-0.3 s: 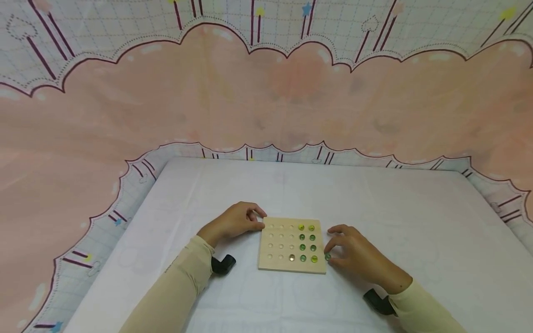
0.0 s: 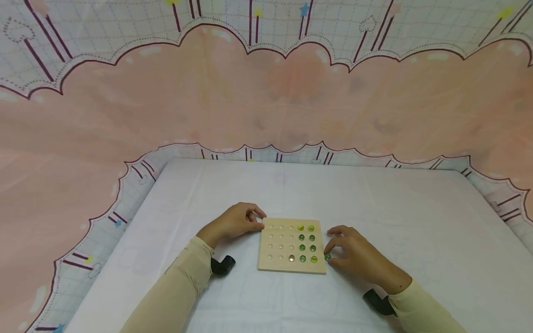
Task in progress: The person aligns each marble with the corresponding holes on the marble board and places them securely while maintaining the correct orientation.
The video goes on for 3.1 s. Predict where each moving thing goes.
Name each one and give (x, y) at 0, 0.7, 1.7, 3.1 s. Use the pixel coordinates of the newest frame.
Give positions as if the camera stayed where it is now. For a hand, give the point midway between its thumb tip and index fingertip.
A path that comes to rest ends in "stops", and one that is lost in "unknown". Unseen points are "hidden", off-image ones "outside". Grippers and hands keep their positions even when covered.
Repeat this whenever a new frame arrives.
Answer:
green glass marble: (327, 257) (327, 254) (315, 245) hidden
right hand: (321, 260) (321, 258) (309, 249) unknown

